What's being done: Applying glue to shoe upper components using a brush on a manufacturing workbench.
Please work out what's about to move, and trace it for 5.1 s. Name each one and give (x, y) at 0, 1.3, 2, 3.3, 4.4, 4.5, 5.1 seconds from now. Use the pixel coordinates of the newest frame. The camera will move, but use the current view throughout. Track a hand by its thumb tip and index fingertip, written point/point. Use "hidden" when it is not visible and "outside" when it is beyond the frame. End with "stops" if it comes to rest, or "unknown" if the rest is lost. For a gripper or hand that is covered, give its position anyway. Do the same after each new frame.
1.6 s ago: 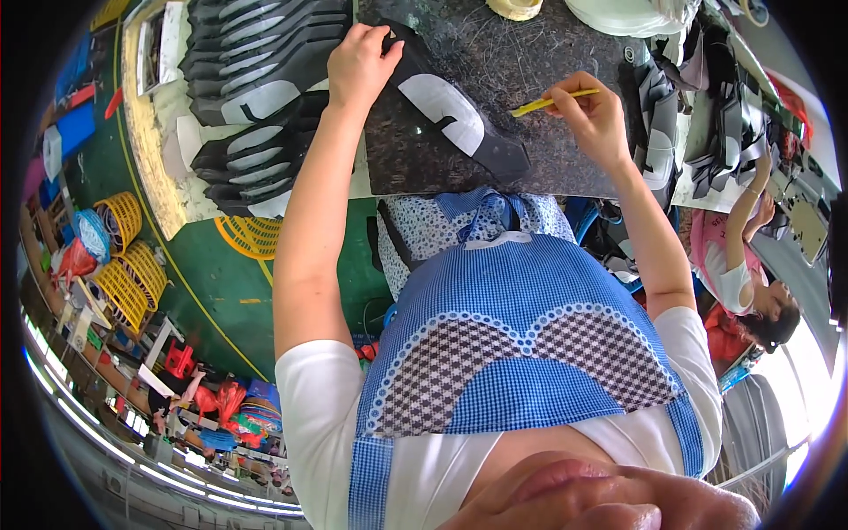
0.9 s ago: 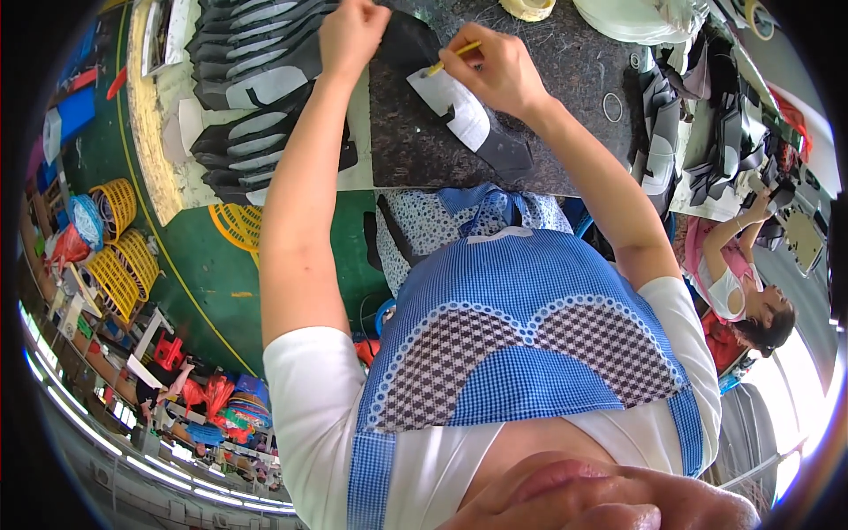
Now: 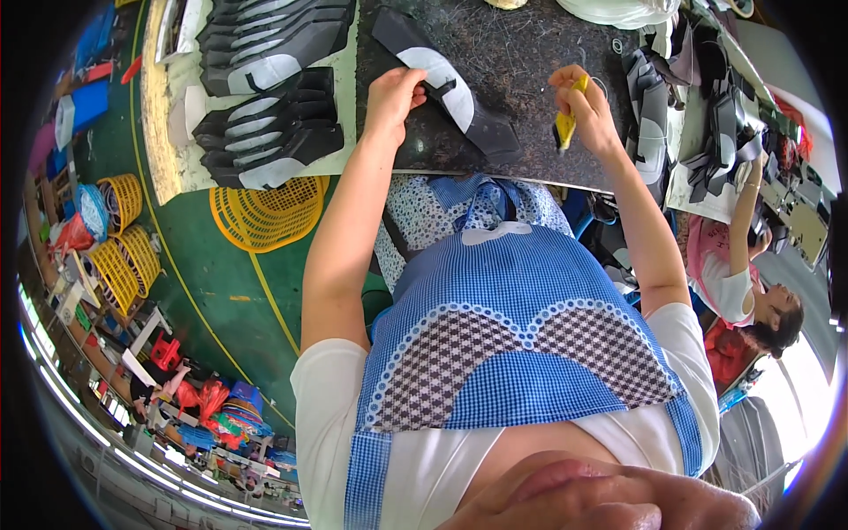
yellow glue brush: (567, 119) hidden outside stops
black and grey shoe upper: (441, 85) (257, 174) (267, 174) stops
black and grey shoe upper: (651, 132) (651, 132) (651, 132) (662, 142) (547, 163) (531, 119) (515, 6)
left hand: (427, 74)/(426, 79) (259, 190)/(263, 187) outside (548, 10)/outside (530, 151)/(561, 171) (507, 126)/(553, 135) (533, 21)/outside
right hand: (556, 93)/(549, 86) (349, 114)/(364, 103) (567, 16)/(581, 20) (639, 163)/(672, 148) (707, 95)/(700, 93) (694, 104)/(693, 101) (538, 83)/(551, 29)

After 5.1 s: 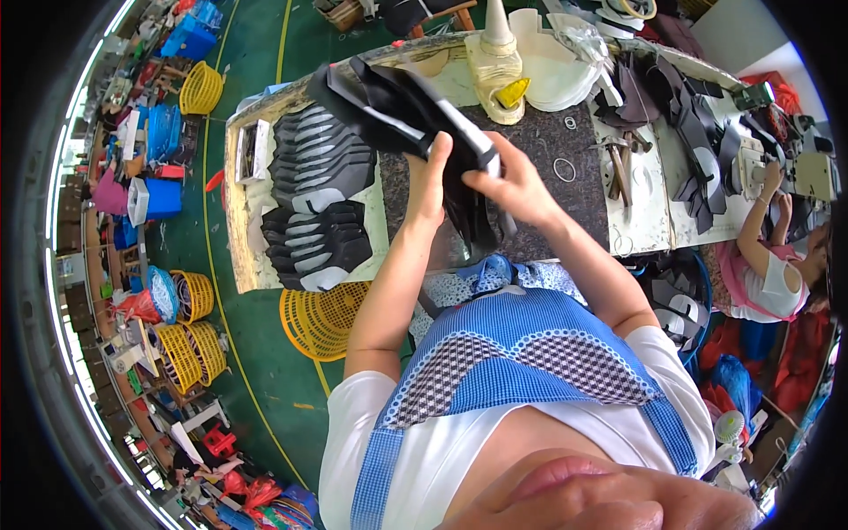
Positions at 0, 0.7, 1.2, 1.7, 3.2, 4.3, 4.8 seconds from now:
yellow glue brush: (511, 93) (511, 93) (511, 93) (511, 93) (506, 136) (521, 180) (493, 197)
black and grey shoe upper: (444, 132) (429, 167) (416, 153) (451, 160) (447, 197) (452, 191) (412, 199)
left hand: (453, 139)/(448, 123) (436, 172)/(441, 137) (422, 156)/(443, 138) (436, 178)/(457, 158) (454, 207)/(433, 200) (449, 194)/(445, 190) (413, 204)/(421, 192)
right hand: (473, 178)/(475, 137) (524, 158)/(522, 141) (467, 195)/(482, 145) (454, 209)/(477, 140) (521, 125)/(520, 133) (524, 188)/(530, 183) (510, 208)/(497, 202)

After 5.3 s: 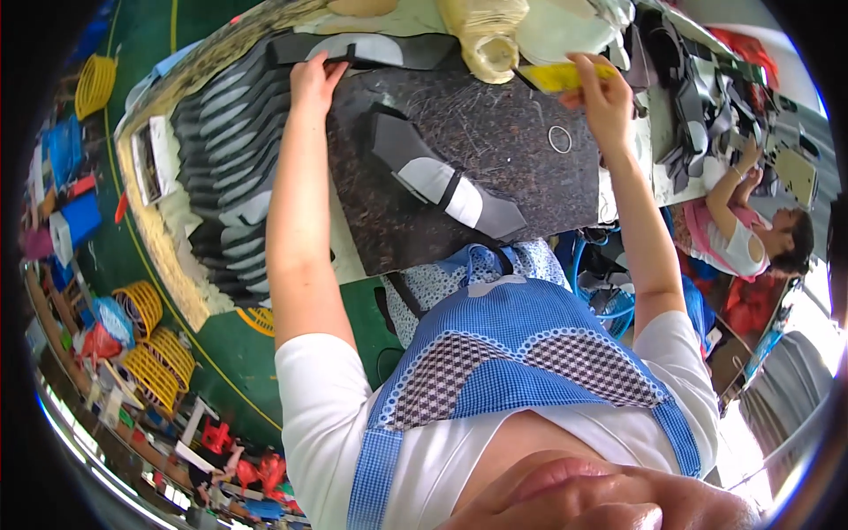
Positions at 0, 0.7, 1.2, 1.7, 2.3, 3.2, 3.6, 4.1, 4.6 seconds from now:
yellow glue brush: (562, 77) (524, 114) (517, 175) (542, 181) (521, 187) (520, 150) (460, 98) (523, 48) (443, 101)
black and grey shoe upper: (360, 50) (380, 26) stops
black and grey shoe upper with strap: (441, 187) (441, 187) (447, 186) (454, 187) (382, 204) (357, 105) (364, 50) (372, 46) (372, 46)
left hand: (327, 48)/(325, 46) (361, 100)/(339, 90) (431, 179)/(412, 177) (422, 168)/(422, 160) (329, 161)/(349, 137) (295, 94)/(305, 88) (337, 43)/(297, 44) (378, 151)/(361, 135) (443, 188)/(407, 167)
right hand: (581, 64)/(570, 61) (534, 95)/(525, 104) (505, 158)/(515, 156) (523, 173)/(526, 167) (487, 176)/(475, 174) (494, 114)/(485, 145) (464, 66)/(464, 83) (530, 45)/(525, 43) (438, 100)/(449, 98)

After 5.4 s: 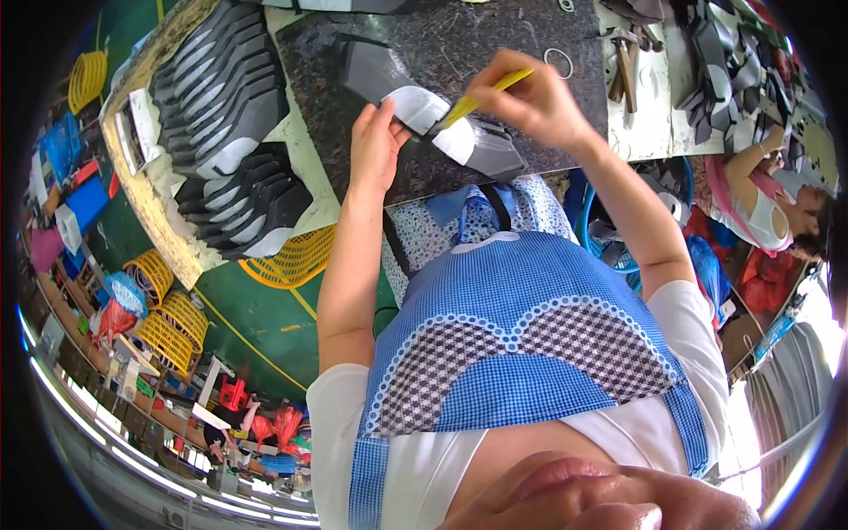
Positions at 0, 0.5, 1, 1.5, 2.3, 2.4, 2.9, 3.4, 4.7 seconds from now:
yellow glue brush: (480, 98) (504, 109) outside outside (506, 103) (501, 86) (384, 28) (488, 106) outside
black and grey shoe upper: (432, 122) (346, 153) (319, 6) (312, 2) stops
black and grey shoe upper: hidden (417, 114) (417, 114) (417, 114) (418, 113) (414, 112) (423, 115) (415, 114) (304, 22)
left hand: (395, 101)/(400, 99) (290, 117)/(312, 85) (279, 4)/(238, 12) (304, 79)/(295, 75) (405, 113)/(382, 109) (402, 111)/(380, 106) (399, 117)/(391, 107) (394, 113)/(384, 104) (264, 48)/(238, 56)
right hand: (480, 107)/(482, 97) (473, 85)/(458, 98) outside outside (500, 88)/(514, 85) (496, 92)/(508, 88) (397, 29)/(410, 22) (504, 108)/(504, 95) outside

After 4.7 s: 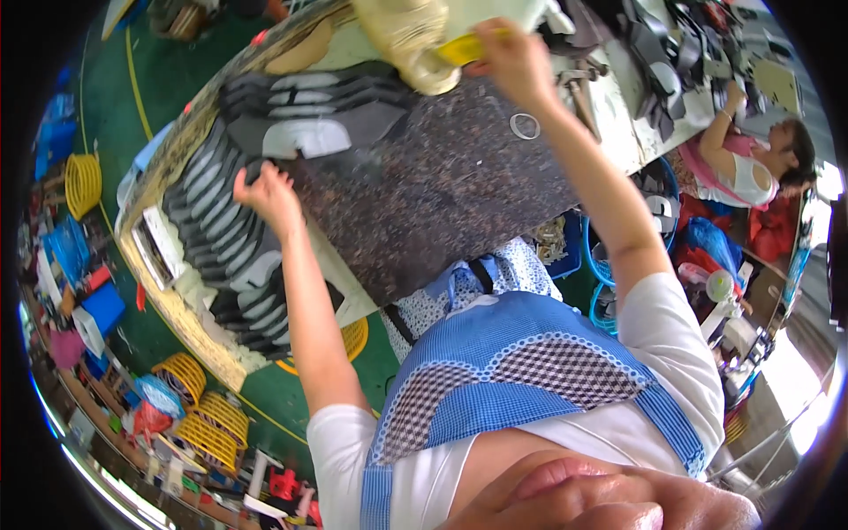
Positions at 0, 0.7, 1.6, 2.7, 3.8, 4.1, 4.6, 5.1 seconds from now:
yellow glue brush: (466, 48) (446, 57) stops
stack of dark shoe vamps: hidden hidden (633, 18) (404, 282) (383, 272) (389, 304) (395, 303) (387, 292)
white rubber band: hidden hidden (620, 22) (542, 124) (550, 134) stops
left hand: (267, 166)/(244, 174) (331, 222)/(319, 210) (593, 109)/(606, 39) (385, 309)/(369, 272) (364, 283)/(349, 254) (371, 296)/(361, 264) (385, 296)/(383, 260) (373, 318)/(359, 286)
right hand: (475, 34)/(474, 33) outside (685, 34)/(670, 30) (542, 116)/(554, 108) (415, 256)/(416, 211) (422, 283)/(414, 280) (426, 309)/(407, 308) (436, 306)/(411, 238)

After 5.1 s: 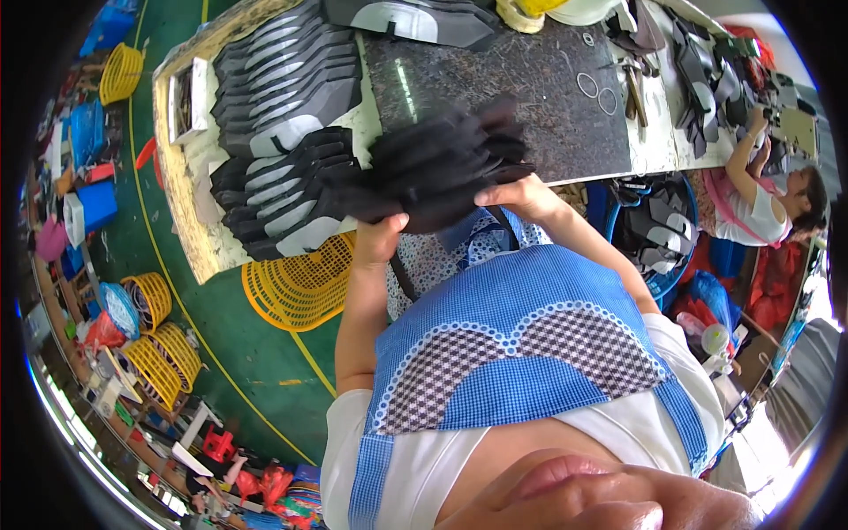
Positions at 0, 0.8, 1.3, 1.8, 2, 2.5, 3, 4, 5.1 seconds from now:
yellow glue brush: (538, 5) (538, 5) (538, 5) (538, 5) (538, 5) (538, 5) (538, 5) (514, 56) (562, 100)
stack of dark shoe vamps: (435, 170) (476, 134) stops
left hand: (399, 213)/(395, 176) (457, 133)/(422, 109) (391, 158)/(373, 145) (397, 167)/(376, 158) (392, 170)/(378, 157) (386, 260)/(391, 261) (420, 234)/(416, 241) (506, 177)/(492, 125) (497, 176)/(480, 137)
right hand: (489, 190)/(474, 131) (511, 151)/(510, 162) (548, 272)/(554, 274) (535, 261)/(538, 261) (549, 255)/(551, 255) (563, 226)/(561, 226) (590, 25)/(586, 17) (497, 40)/(510, 47) (556, 89)/(563, 84)

